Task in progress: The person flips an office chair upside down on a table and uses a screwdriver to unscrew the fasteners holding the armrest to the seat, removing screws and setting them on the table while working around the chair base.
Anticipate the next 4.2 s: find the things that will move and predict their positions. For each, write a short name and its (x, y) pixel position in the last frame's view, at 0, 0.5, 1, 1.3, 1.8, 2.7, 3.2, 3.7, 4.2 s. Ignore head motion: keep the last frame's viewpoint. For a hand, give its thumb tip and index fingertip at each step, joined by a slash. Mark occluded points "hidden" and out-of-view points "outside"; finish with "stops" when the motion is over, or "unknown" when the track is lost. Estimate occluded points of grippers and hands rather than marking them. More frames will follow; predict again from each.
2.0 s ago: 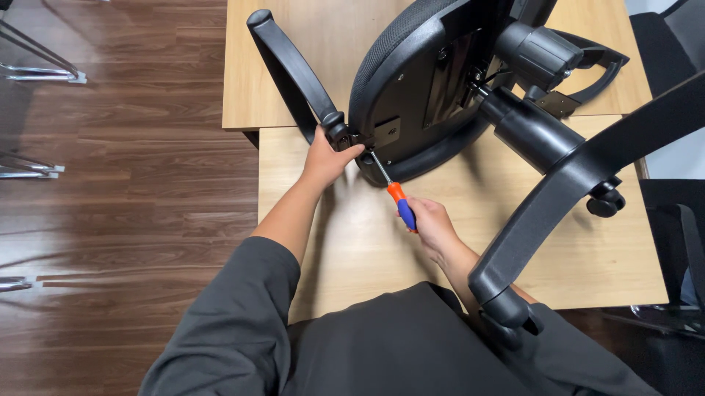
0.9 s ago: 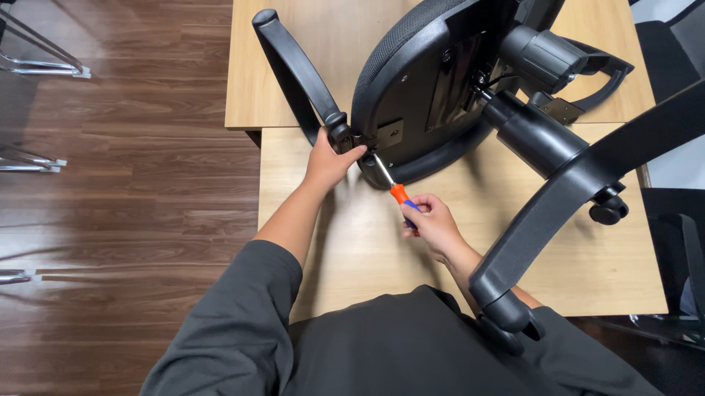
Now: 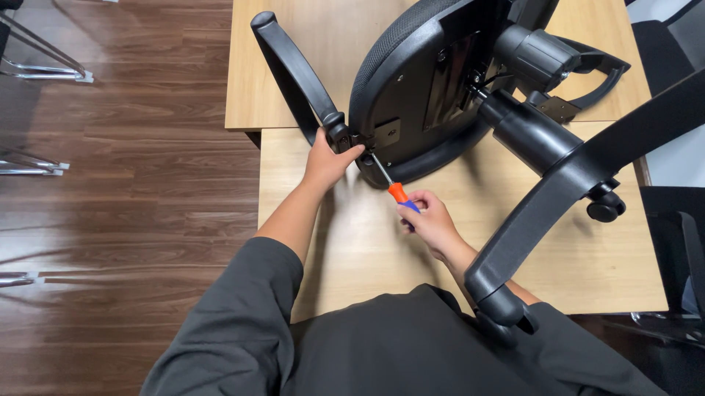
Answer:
orange and blue screwdriver: (398, 192) (398, 191) (398, 191) (397, 191) (398, 190) (446, 200) (557, 251) (555, 244) (541, 261)
left hand: (362, 149)/(337, 130) (361, 148)/(337, 129) (361, 149)/(336, 129) (359, 151)/(326, 126) (375, 147)/(374, 155) (371, 144)/(374, 149) (372, 138)/(375, 145) (373, 146)/(378, 152) (376, 156)/(385, 157)
right hand: (401, 204)/(400, 203) (401, 208)/(409, 199) (401, 208)/(408, 198) (408, 201)/(399, 202) (397, 205)/(406, 195) (442, 214)/(451, 201) (527, 242)/(557, 243) (522, 237)/(547, 245) (505, 254)/(526, 251)

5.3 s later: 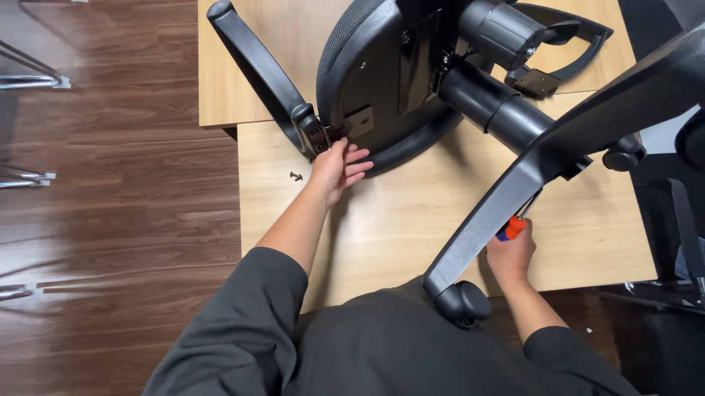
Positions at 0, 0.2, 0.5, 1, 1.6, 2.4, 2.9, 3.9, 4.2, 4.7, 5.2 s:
orange and blue screwdriver: (515, 225) (515, 226) (514, 226) (522, 247) (379, 181) (383, 172) (379, 178) (374, 183) (375, 181) (383, 179) (381, 157)
left hand: (343, 138)/(357, 146) (347, 139)/(353, 143) (342, 148)/(353, 155) (354, 82)/(342, 12) (351, 81)/(344, 22) (349, 84)/(343, 25) (349, 84)/(342, 26) (349, 86)/(340, 27) (350, 86)/(337, 26) (350, 93)/(331, 47) (350, 92)/(322, 60)
right hand: (483, 223)/(508, 223) (483, 223)/(507, 224) (483, 222)/(507, 222) (501, 238)/(524, 232) (383, 195)/(382, 183) (390, 185)/(385, 174) (397, 177)/(381, 190) (379, 194)/(377, 195) (380, 186)/(379, 187) (377, 194)/(384, 184) (360, 156)/(363, 159)

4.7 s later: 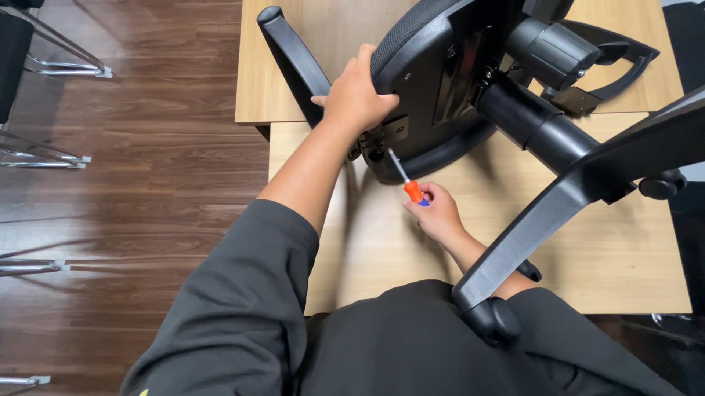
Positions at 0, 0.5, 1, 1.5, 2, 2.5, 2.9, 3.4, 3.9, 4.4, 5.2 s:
orange and blue screwdriver: (412, 188) (413, 166) (394, 151) (390, 154) (391, 152) (386, 155) (384, 155) (386, 155) (386, 154) (387, 155) (378, 162)
left hand: (391, 101)/(375, 55) (391, 101)/(365, 67) stops
right hand: (405, 202)/(413, 193) (392, 163)/(394, 166) (375, 146)/(381, 150) (376, 147)/(383, 152) (380, 148)/(390, 149) (376, 152)/(385, 147) (373, 150)/(385, 146) (375, 150)/(385, 147) (377, 151)/(385, 145) (380, 152)/(386, 146) (379, 160)/(377, 150)

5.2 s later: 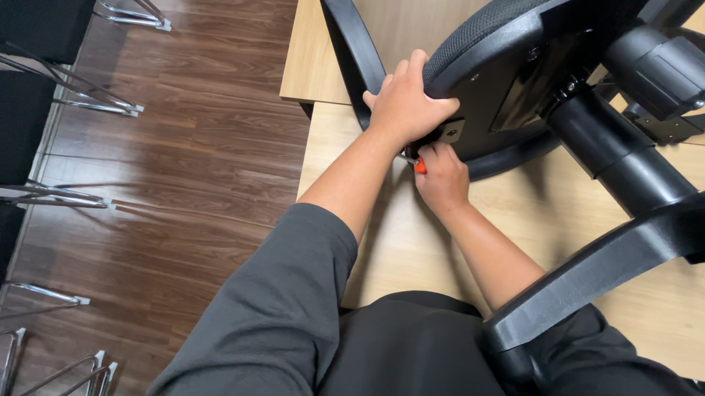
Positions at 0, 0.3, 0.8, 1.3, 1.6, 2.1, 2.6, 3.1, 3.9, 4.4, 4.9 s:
orange and blue screwdriver: (420, 165) (430, 160) (421, 190) (388, 192) (392, 191) (475, 189) (477, 177) (472, 180) stops
right hand: (421, 162)/(421, 152) (424, 156)/(431, 151) (418, 189)/(416, 182) (384, 190)/(385, 177) (388, 192)/(386, 172) (476, 202)/(473, 184) (478, 185)/(475, 171) (484, 175)/(467, 196) (467, 194)/(483, 190) (468, 191)/(470, 196) (482, 187)/(477, 189)

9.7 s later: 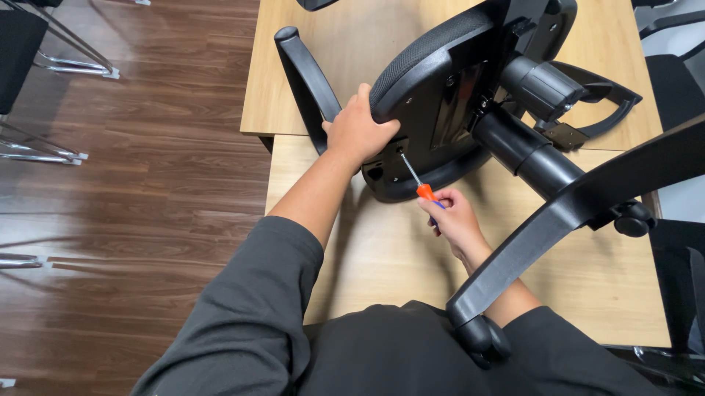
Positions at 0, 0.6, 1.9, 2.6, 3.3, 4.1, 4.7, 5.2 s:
orange and blue screwdriver: (425, 191) (440, 190) (402, 169) (362, 204) (399, 217) (409, 189) (409, 193) (408, 195)
right hand: (423, 199)/(430, 200) (433, 202)/(434, 196) (393, 166)/(401, 162) (361, 210)/(359, 192) (397, 232)/(392, 219) (412, 196)/(405, 193) (415, 197)/(401, 204) (415, 198)/(400, 205)

